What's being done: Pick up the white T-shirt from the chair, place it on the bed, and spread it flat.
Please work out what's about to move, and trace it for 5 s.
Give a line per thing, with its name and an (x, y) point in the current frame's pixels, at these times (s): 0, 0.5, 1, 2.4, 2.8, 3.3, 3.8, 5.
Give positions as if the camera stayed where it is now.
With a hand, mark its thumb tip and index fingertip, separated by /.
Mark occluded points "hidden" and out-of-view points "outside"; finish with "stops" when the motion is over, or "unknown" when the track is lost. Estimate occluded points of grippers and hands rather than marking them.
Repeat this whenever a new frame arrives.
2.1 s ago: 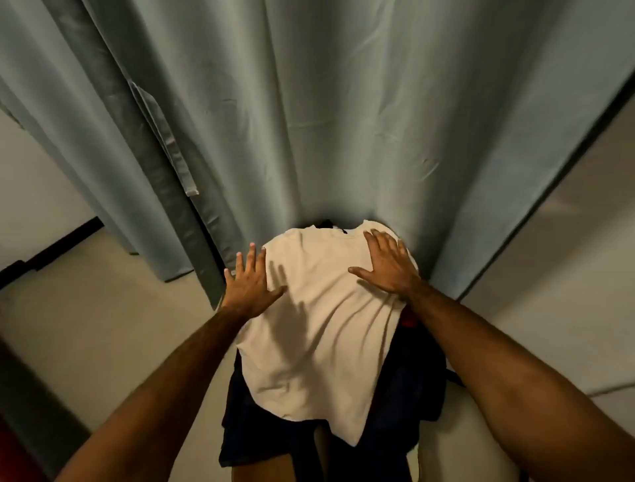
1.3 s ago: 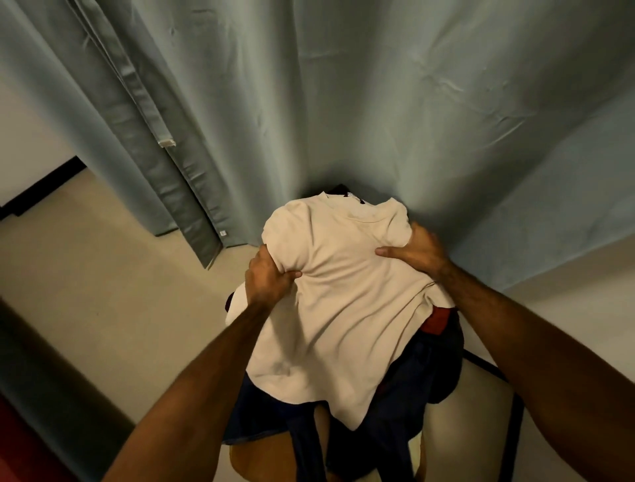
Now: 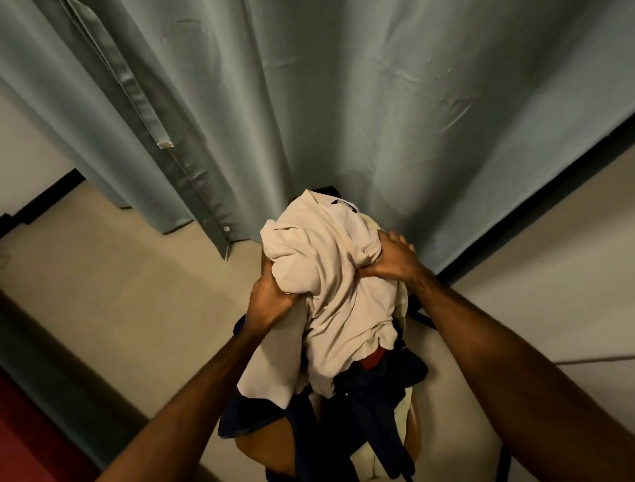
white T-shirt: (322, 288) (318, 291) (102, 280) hidden hidden outside outside outside
pile of mixed clothes: (347, 393) (346, 395) (229, 370) outside outside outside outside outside
left hand: (309, 286)/(277, 252) (303, 292)/(287, 267) (46, 275)/(9, 241) unknown
right hand: (351, 274)/(374, 228) (356, 260)/(358, 259) (133, 220)/(118, 202) unknown

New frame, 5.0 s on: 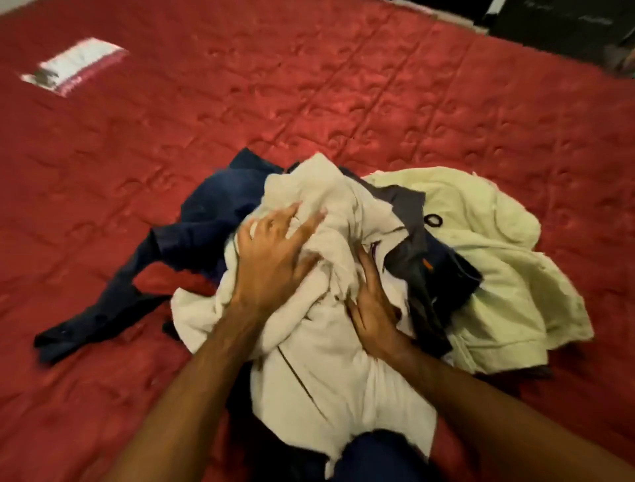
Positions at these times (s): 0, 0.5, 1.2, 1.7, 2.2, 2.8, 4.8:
white T-shirt: (317, 308) outside outside outside outside hidden outside
right hand: (344, 289)/(356, 249) (429, 381)/(369, 353) outside outside outside unknown

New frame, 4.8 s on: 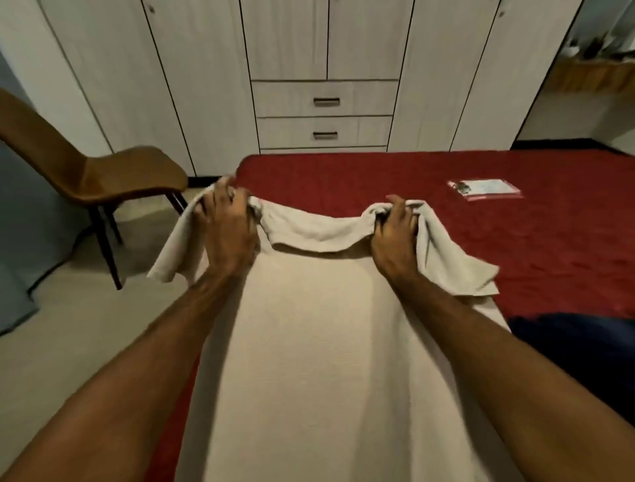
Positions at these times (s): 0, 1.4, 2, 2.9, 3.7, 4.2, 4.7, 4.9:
white T-shirt: (322, 338) (336, 296) (345, 306) (339, 372) (369, 382) (356, 395) (357, 410) (343, 407)
pile of mixed clothes: (580, 353) (580, 353) (580, 353) outside outside stops
left hand: (247, 209)/(244, 193) (367, 259)/(371, 242) (371, 261)/(373, 243) outside/(411, 425) outside outside outside outside
right hand: (379, 215)/(391, 197) (415, 266)/(410, 252) (472, 256)/(477, 253) outside outside outside outside outside

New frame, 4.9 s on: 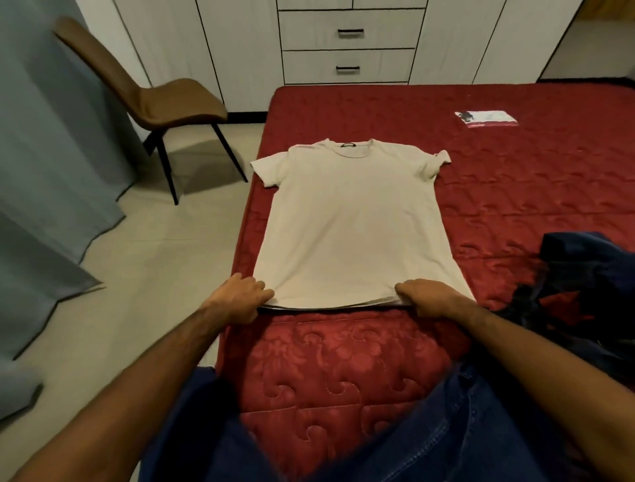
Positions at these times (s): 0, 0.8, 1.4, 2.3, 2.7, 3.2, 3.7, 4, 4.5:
white T-shirt: (355, 224) (368, 246) (364, 241) (332, 239) (332, 234) (335, 229) (337, 211) (340, 209) (360, 221)
left hand: (254, 307)/(263, 297) (270, 200)/(265, 188) (248, 173)/(238, 162) (377, 174)/(384, 166) (417, 164)/(418, 154) (429, 171)/(427, 157) (418, 220)/(425, 204) (404, 281)/(421, 256) (310, 265)/(316, 265)
right hand: (419, 311)/(407, 303) (284, 227)/(289, 206) (265, 217)/(261, 200) (432, 154)/(447, 158) (439, 166)/(439, 165) (442, 160)/(442, 151) (419, 238)/(421, 217) (451, 292)/(439, 272) (344, 258)/(355, 261)

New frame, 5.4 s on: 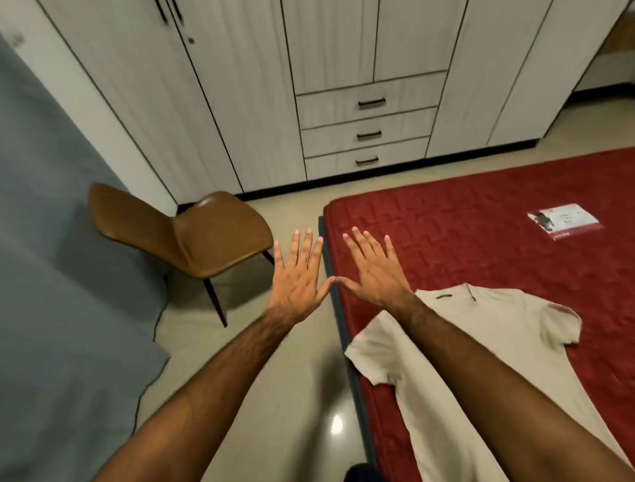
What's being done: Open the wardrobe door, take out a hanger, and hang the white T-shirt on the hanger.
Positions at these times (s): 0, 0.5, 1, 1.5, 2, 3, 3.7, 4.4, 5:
wardrobe door with paper notice: (243, 89) (243, 89) (243, 89) (243, 89) outside outside outside outside outside
left hand: (333, 276)/(315, 241) (251, 157)/(234, 130) (185, 63)/(170, 43) (158, 3)/outside outside outside outside outside outside
right hand: (335, 276)/(349, 236) (263, 155)/(271, 117) (204, 61)/(209, 34) outside outside outside outside outside outside

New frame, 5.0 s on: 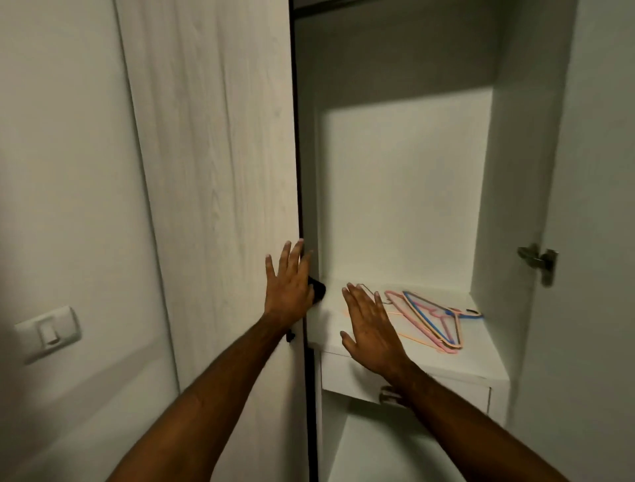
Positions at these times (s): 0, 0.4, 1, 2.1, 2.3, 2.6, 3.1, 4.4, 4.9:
plain wardrobe door: (228, 238) (239, 232) (223, 265) (69, 259) (59, 255) (54, 268) (86, 273) hidden hidden
bunch of colorful plastic hangers: (429, 318) (429, 318) (429, 318) (429, 318) (429, 318) (429, 318) (429, 318) (418, 306) (408, 301)
left hand: (312, 285)/(308, 252) (296, 269)/(303, 252) (239, 277)/(235, 270) outside outside outside (216, 298)/(211, 274) (374, 305)/(375, 304) (371, 302)/(373, 301)
right hand: (343, 335)/(347, 292) (291, 283)/(302, 264) (222, 340)/(230, 296) (35, 356)/(15, 296) (30, 346)/(13, 289) (48, 343)/(30, 289) (256, 301)/(247, 266) (411, 299)/(417, 297) (390, 307)/(397, 307)

